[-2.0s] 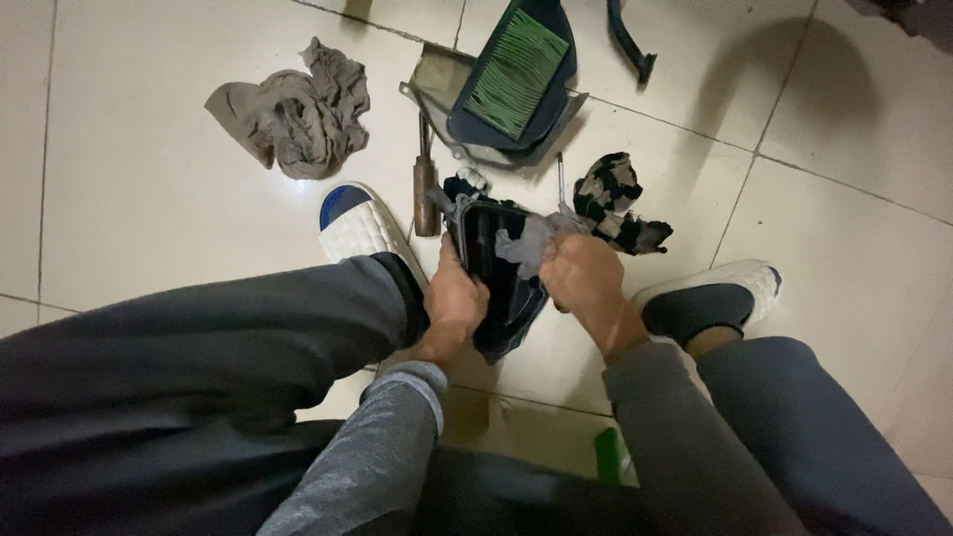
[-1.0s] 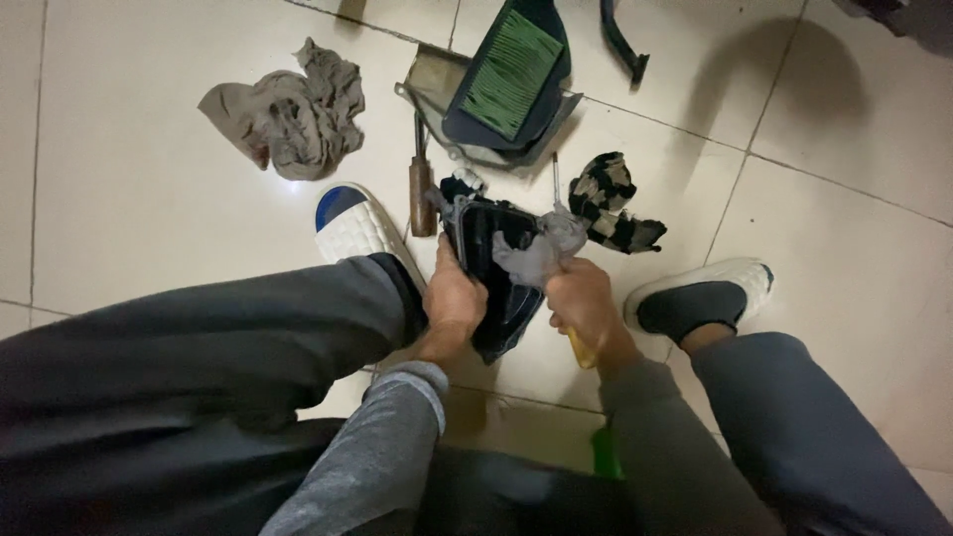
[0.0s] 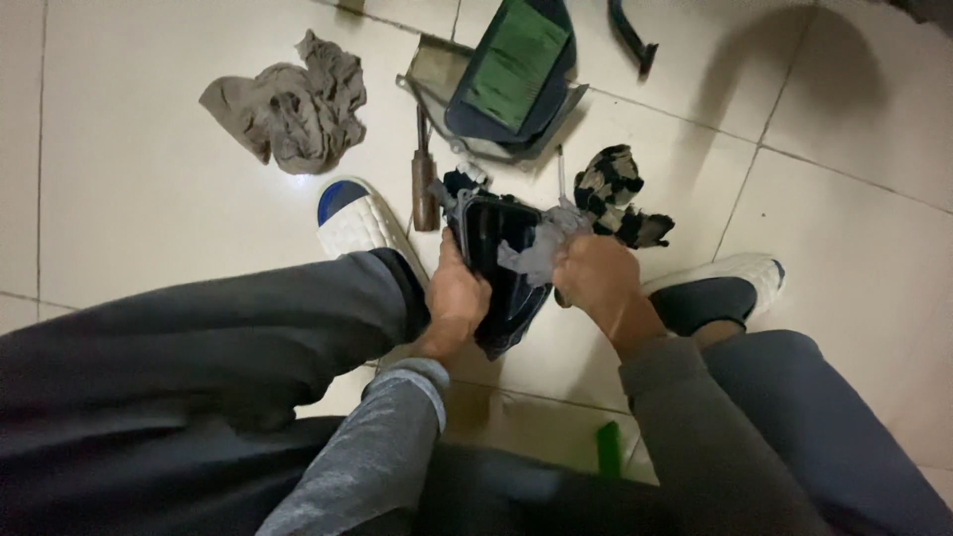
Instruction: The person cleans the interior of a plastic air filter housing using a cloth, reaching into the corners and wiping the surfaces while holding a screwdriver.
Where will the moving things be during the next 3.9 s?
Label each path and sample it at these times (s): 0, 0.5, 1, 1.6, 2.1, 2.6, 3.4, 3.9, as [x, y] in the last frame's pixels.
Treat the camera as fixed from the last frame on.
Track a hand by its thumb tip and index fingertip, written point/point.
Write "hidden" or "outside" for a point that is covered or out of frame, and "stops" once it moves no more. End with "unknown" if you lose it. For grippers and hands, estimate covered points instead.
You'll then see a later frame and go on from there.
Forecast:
gray cleaning cloth: [541, 246] [537, 243] [537, 237] [536, 236] [518, 226] [490, 219] [490, 213] [477, 217]
yellow-handled screwdriver: [588, 325] [591, 317] [582, 318] [561, 327] [557, 311] [553, 294] hidden hidden
left hand: [473, 275]/[444, 231] [472, 275]/[444, 232] [475, 274]/[441, 229] [471, 280]/[443, 235] [478, 251]/[441, 233] [472, 275]/[443, 231] stops
right hand: [562, 262]/[572, 269] [545, 278]/[564, 285] [540, 277]/[551, 268] [528, 261]/[532, 272] [517, 235]/[523, 252] [502, 215]/[516, 238] [479, 266]/[499, 262] [496, 246]/[511, 247]

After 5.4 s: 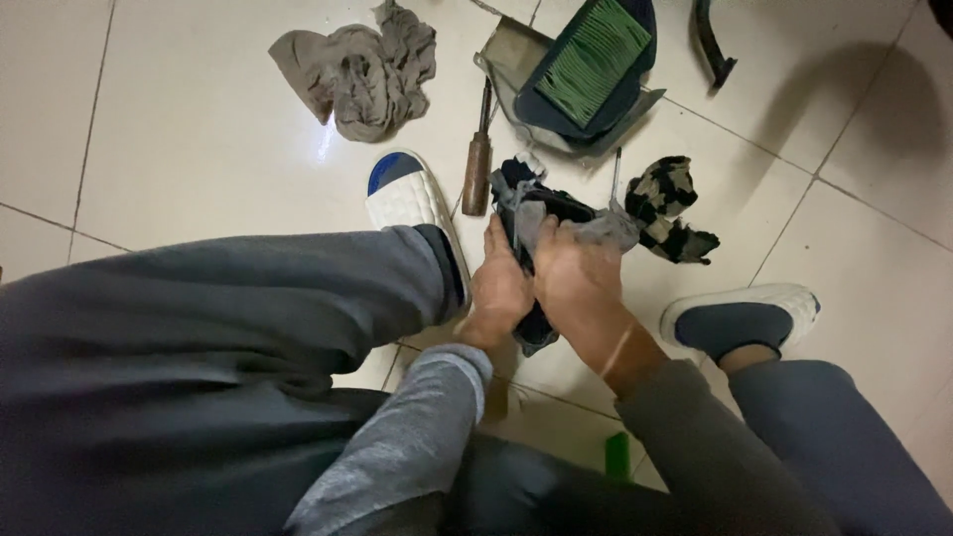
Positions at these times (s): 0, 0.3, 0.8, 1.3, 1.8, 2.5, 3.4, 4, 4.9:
black plastic air filter housing: [536, 268] [543, 260] [557, 260] [571, 268] [576, 293] [570, 298] [582, 313] [583, 314] [559, 300]
gray cleaning cloth: [578, 226] [582, 229] [595, 244] [607, 259] [608, 270] [613, 280] [622, 287] [621, 292] [609, 277]
yellow-handled screwdriver: hidden hidden hidden [627, 374] [602, 392] [571, 413] hidden hidden hidden
left hand: [526, 273]/[491, 213] [546, 242]/[503, 208] [536, 201]/[500, 206] [549, 219]/[523, 225] [549, 226]/[533, 238] [539, 228]/[530, 243] [546, 259]/[528, 259] [538, 285]/[542, 257] [481, 309]/[507, 248]
right hand: [546, 246]/[553, 212] [546, 261]/[540, 224] [550, 277]/[543, 247] [566, 310]/[563, 311] [590, 352]/[590, 335] [540, 321]/[541, 311] [560, 360]/[549, 350] [564, 371]/[554, 363] [612, 381]/[612, 387]

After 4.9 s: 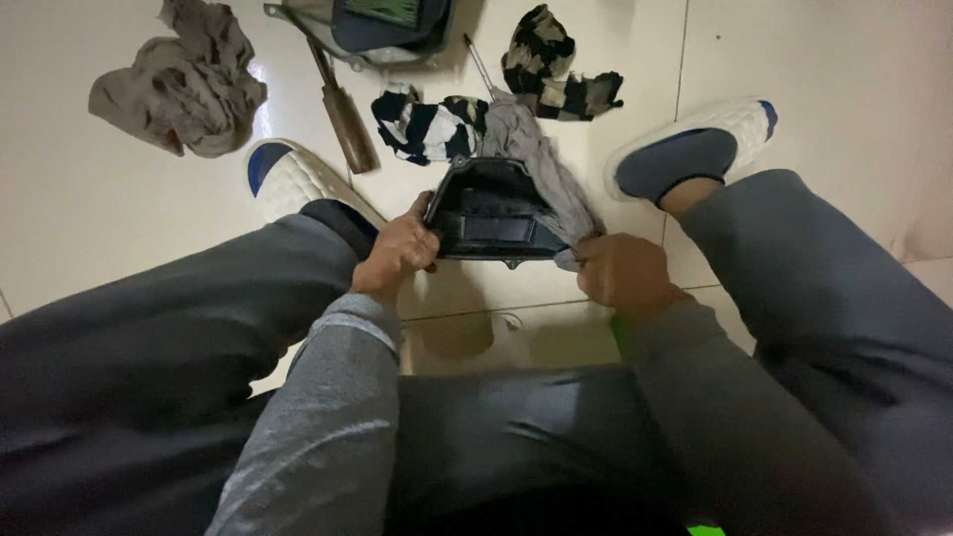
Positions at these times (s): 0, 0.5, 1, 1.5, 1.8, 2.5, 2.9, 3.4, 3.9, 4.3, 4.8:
black plastic air filter housing: [503, 214] [493, 209] [499, 212] [493, 208] [493, 214] [500, 206] [496, 201] [505, 185] [513, 173] [513, 174] [517, 182]
gray cleaning cloth: [538, 168] [540, 167] [535, 165] [528, 169] [517, 182] [513, 173] [505, 172] [504, 162] [507, 155] stops
yellow-handled screwdriver: hidden hidden hidden hidden hidden [553, 295] [524, 314] [492, 336] [467, 317] stops
left hand: [433, 258]/[430, 189] [408, 241]/[426, 204] [418, 252]/[443, 224] [427, 229]/[427, 194] [434, 232]/[423, 213] [453, 213]/[424, 210] [460, 201]/[433, 209] [428, 173]/[458, 207] [429, 180]/[452, 201] [432, 196]/[444, 199] [436, 203]/[447, 209]
right hand: [584, 266]/[589, 272] [539, 274]/[535, 280] [576, 255]/[592, 252] [496, 287]/[507, 304] [465, 296]/[475, 311] [455, 285]/[471, 292] [459, 286]/[467, 292] [445, 270]/[444, 262] [435, 244]/[439, 245] [427, 238]/[438, 237] [435, 243]/[437, 241]

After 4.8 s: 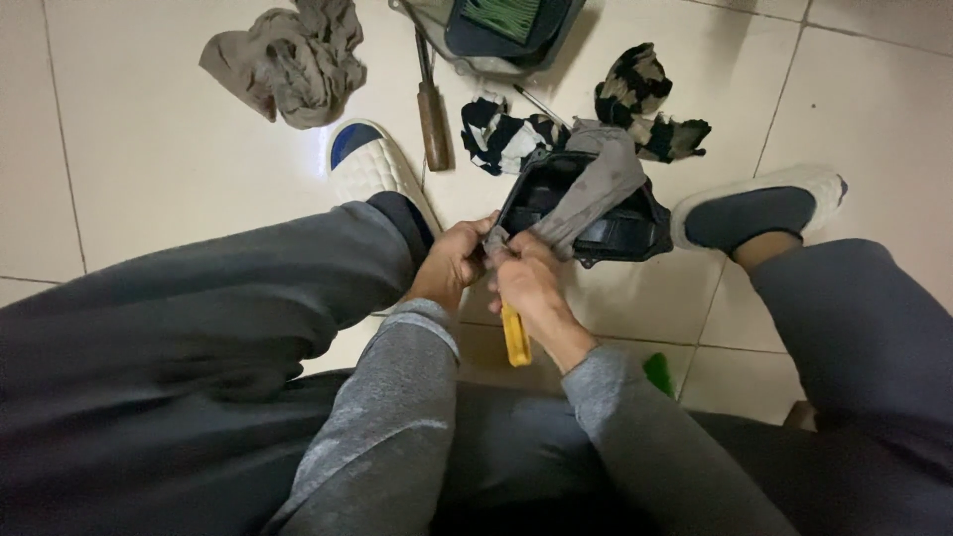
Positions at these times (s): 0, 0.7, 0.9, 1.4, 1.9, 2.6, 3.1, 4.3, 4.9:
black plastic air filter housing: [581, 208] [582, 220] [583, 236] [587, 235] [568, 237] [576, 235] [574, 237] [569, 260] [574, 271]
gray cleaning cloth: [594, 185] [597, 191] [606, 203] [606, 208] [599, 209] [586, 200] [587, 198] [578, 197] [580, 221]
yellow-handled screwdriver: [514, 325] [530, 331] [567, 359] hidden hidden hidden [686, 258] [660, 233] [698, 210]
left hand: [497, 214]/[505, 221] [508, 214]/[505, 225] [513, 223]/[510, 229] [534, 219]/[514, 233] [537, 224]/[541, 191] [537, 225]/[535, 190] [529, 228]/[532, 201] [528, 233]/[532, 207] [535, 240]/[539, 214]
right hand: [498, 253]/[498, 251] [508, 263]/[501, 262] [516, 279]/[516, 278] [538, 282]/[540, 281] [617, 236]/[613, 236] [595, 213]/[597, 207] [612, 217]/[620, 203] [562, 224]/[574, 224] [600, 217]/[605, 223]

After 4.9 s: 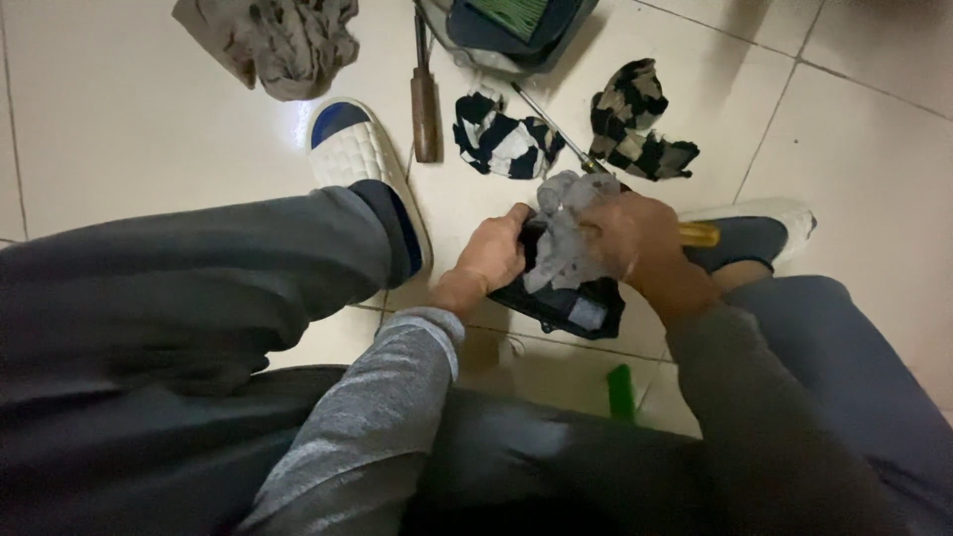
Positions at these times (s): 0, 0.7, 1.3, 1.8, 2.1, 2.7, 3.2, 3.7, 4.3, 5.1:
black plastic air filter housing: [554, 280] [555, 277] [554, 262] [548, 269] [542, 263] [531, 256] [532, 254] [522, 261] [529, 260] [544, 247]
gray cleaning cloth: [566, 231] [561, 219] [555, 211] [570, 226] [572, 226] [712, 114] [613, 166] [610, 165] [611, 158] [620, 149]
yellow-handled screwdriver: [682, 234] [655, 264] [649, 251] hidden hidden hidden hidden [660, 298] hidden hidden
left hand: [518, 244]/[524, 218] [510, 247]/[516, 219] [518, 238]/[518, 210] [512, 227]/[507, 202] [505, 226]/[495, 201] [499, 219]/[480, 203] [499, 218]/[489, 199] [497, 229]/[489, 219] [509, 222]/[513, 208] [543, 224]/[564, 188]
right hand: [586, 229]/[590, 235] [556, 243]/[569, 243] [548, 235]/[555, 226] [626, 237]/[625, 231] [629, 239]/[620, 228] [850, 164]/[858, 157] [589, 238]/[593, 241] [568, 244]/[569, 247] [570, 226]/[567, 224] [593, 225]/[592, 214]

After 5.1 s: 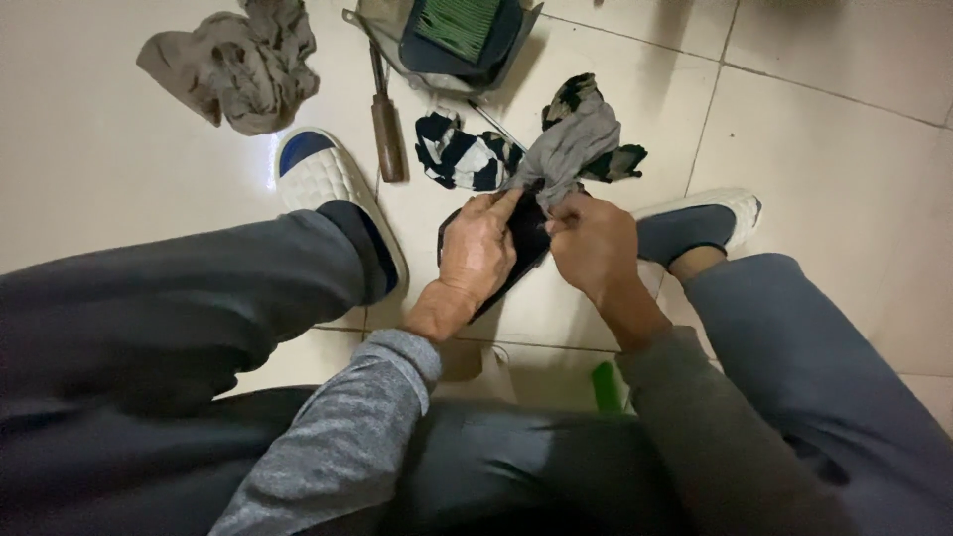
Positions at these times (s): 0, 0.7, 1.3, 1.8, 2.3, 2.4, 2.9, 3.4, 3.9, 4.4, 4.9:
left hand: [505, 225]/[520, 190] [502, 228]/[523, 196] [504, 225]/[526, 192] [498, 226]/[517, 193] [498, 228]/[516, 195] [493, 228]/[515, 194] [479, 216]/[499, 185] [482, 214]/[504, 186] [489, 223]/[509, 194] [496, 229]/[518, 197] [504, 221]/[517, 191]
right hand: [551, 223]/[551, 213] [561, 234]/[560, 246] [551, 241]/[547, 249] [553, 231]/[561, 239] [566, 229]/[559, 224] [573, 228]/[569, 227] [569, 216]/[567, 218] [555, 223]/[554, 222] [550, 238]/[550, 232] [558, 239]/[559, 250] [552, 224]/[547, 223]

